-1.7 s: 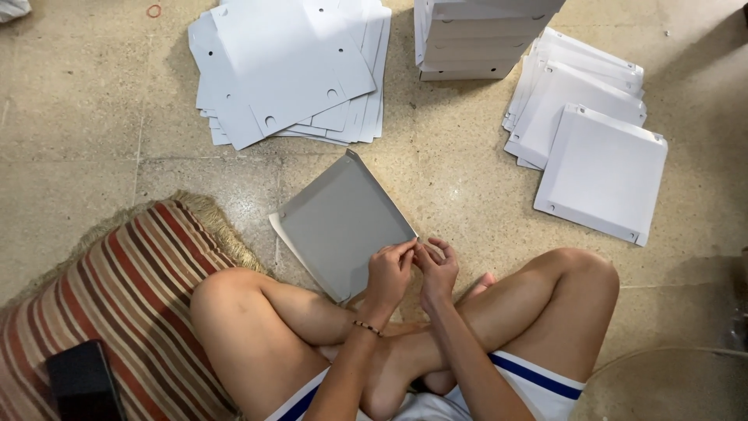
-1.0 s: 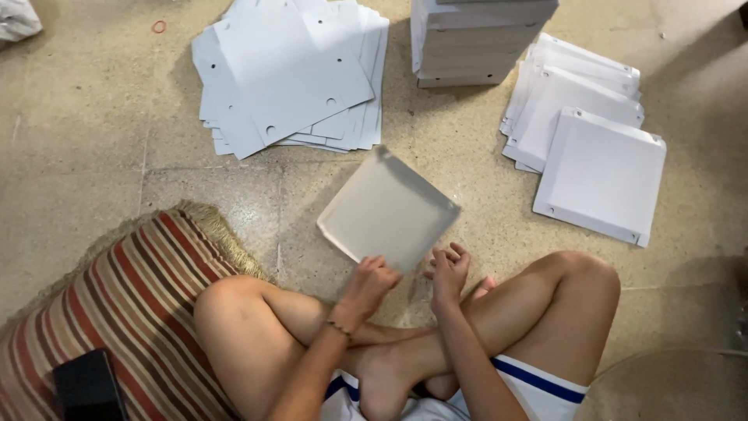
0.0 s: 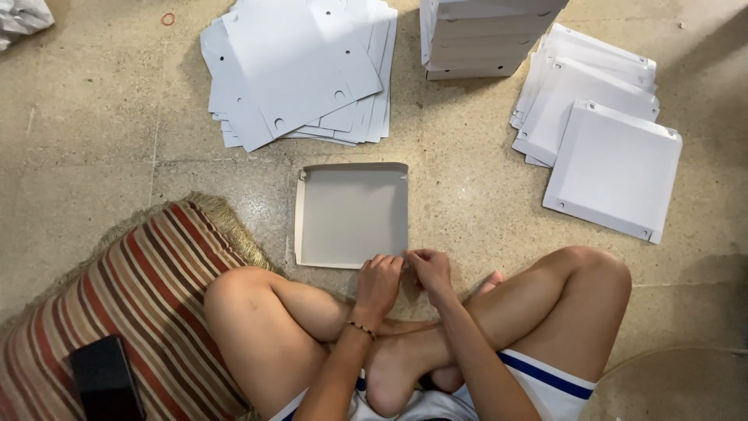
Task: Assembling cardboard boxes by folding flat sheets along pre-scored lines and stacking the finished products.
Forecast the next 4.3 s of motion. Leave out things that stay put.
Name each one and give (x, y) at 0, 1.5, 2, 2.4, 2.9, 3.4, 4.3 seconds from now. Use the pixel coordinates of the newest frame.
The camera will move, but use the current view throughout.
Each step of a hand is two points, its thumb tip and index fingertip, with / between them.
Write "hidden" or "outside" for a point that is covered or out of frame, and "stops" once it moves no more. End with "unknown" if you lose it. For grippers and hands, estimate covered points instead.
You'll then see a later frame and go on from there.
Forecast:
shallow cardboard box lid: (352, 216) (341, 217) (338, 220) (339, 221) (372, 225) (361, 236) (361, 235)
left hand: (398, 270)/(398, 269) (401, 265)/(394, 253) (394, 264)/(391, 259) (398, 270)/(397, 267) (363, 299)/(373, 292) (448, 224)/(433, 218) (423, 236)/(426, 232)
right hand: (410, 256)/(410, 259) (399, 258)/(407, 246) (398, 264)/(399, 246) (397, 263)/(395, 242) (436, 242)/(441, 240) (428, 244)/(432, 244) (424, 244)/(427, 237)

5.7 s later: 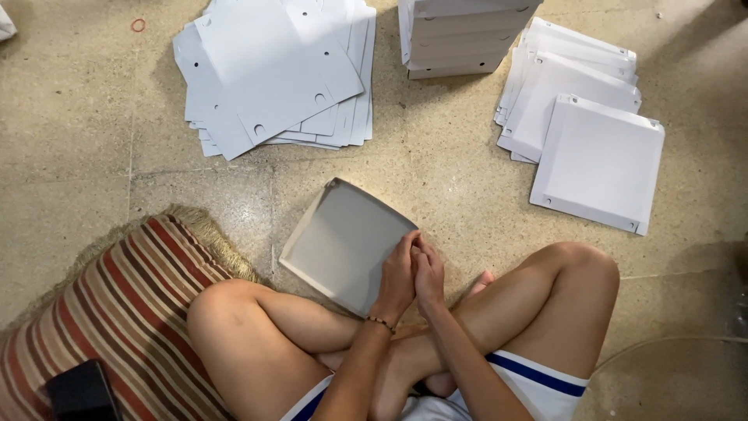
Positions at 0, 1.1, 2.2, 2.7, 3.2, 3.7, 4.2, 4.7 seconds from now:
shallow cardboard box lid: (348, 247) (484, 147) (559, 142) stops
cardboard box blank with holes: (273, 68) (273, 68) (260, 51) outside (362, 212) (384, 197) (378, 189) (375, 179)
left hand: (416, 253)/(422, 230) (404, 243)/(413, 224) (195, 124)/(180, 126) (167, 153)/(192, 143) (300, 264)/(312, 253) (356, 286)/(354, 279) (349, 269)/(339, 271) (360, 272)/(360, 273)
right hand: (416, 254)/(414, 238) (503, 229)/(498, 221) (309, 59)/(335, 51) outside (317, 309)/(307, 296) (360, 281)/(372, 265) (383, 279)/(390, 279) (369, 271)/(390, 261)

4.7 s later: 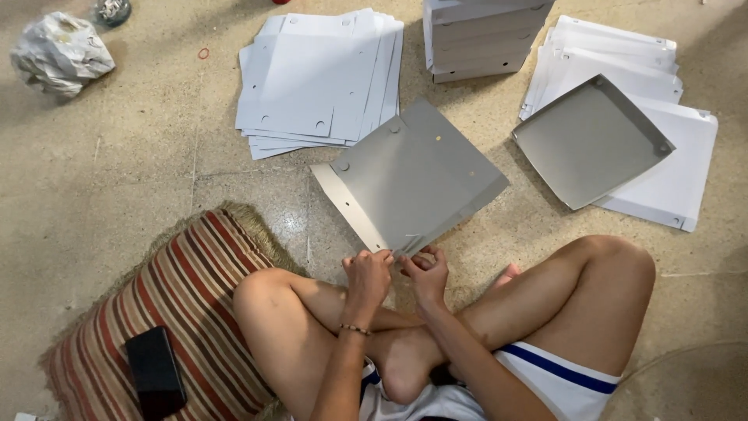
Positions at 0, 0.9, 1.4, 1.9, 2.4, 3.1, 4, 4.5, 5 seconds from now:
cardboard box blank with holes: (409, 182) (413, 181) (412, 180) (413, 178) (414, 183) (406, 197) (395, 200) (399, 198) (398, 213)
left hand: (391, 258)/(392, 260) (394, 257)/(400, 252) (392, 256)/(396, 251) (396, 257)/(401, 251) (403, 268)/(405, 259) (458, 241)/(436, 229) (434, 240)/(447, 224) (447, 241)/(456, 234) (390, 296)/(390, 289)
right hand: (399, 257)/(420, 250) (405, 258)/(425, 252) (404, 259)/(423, 252) (405, 256)/(422, 251) (418, 259)/(423, 255) (453, 244)/(458, 242) (448, 245)/(447, 242) (452, 242)/(447, 240) (465, 228)/(490, 223)

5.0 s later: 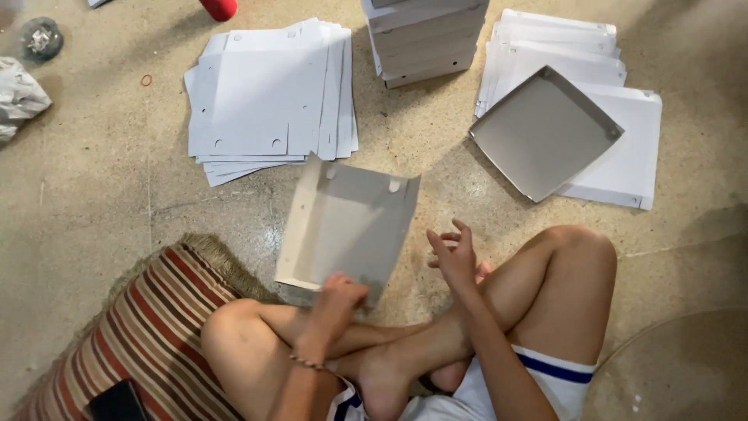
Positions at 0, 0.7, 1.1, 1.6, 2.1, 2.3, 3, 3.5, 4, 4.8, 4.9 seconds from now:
cardboard box blank with holes: (351, 232) (338, 238) (353, 227) (361, 233) (352, 230) (350, 234) (327, 235) (328, 240) (341, 245) (357, 260) (355, 261)
left hand: (361, 311)/(359, 305) (416, 211)/(407, 206) (446, 205)/(421, 223) (413, 316)/(418, 264) (372, 286)/(373, 282) (364, 290)/(363, 285) (381, 270)/(372, 261) (387, 270)/(378, 262) (389, 288)/(383, 278) (416, 206)/(419, 215) (403, 207)/(409, 217)
right hand: (426, 234)/(452, 225) (408, 253)/(417, 237) (420, 248)/(426, 237) (418, 253)/(414, 257) (416, 255)/(416, 261) (413, 259)/(412, 264) (383, 270)/(391, 257) (383, 271)/(385, 262) (408, 255)/(406, 248) (420, 246)/(426, 241) (420, 246)/(425, 241)

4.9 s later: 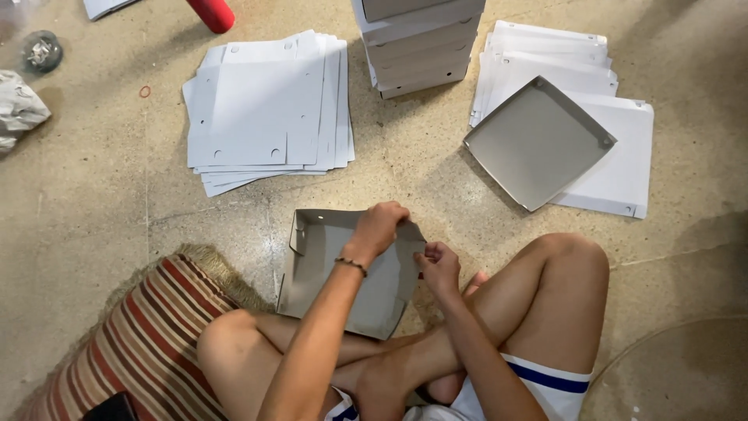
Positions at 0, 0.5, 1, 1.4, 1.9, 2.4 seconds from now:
cardboard box blank with holes: (348, 271) (341, 276) (340, 279) (338, 282) (332, 282) (346, 283)
left hand: (396, 216)/(402, 226) (387, 240)/(381, 244) (391, 262)/(394, 251) (390, 265)/(392, 253) (391, 266)/(394, 250) (326, 258)/(310, 238)
right hand: (413, 255)/(419, 251) (407, 255)/(412, 247) (405, 258)/(412, 248) (403, 260)/(411, 251) (402, 259)/(403, 249) (390, 280)/(410, 247)

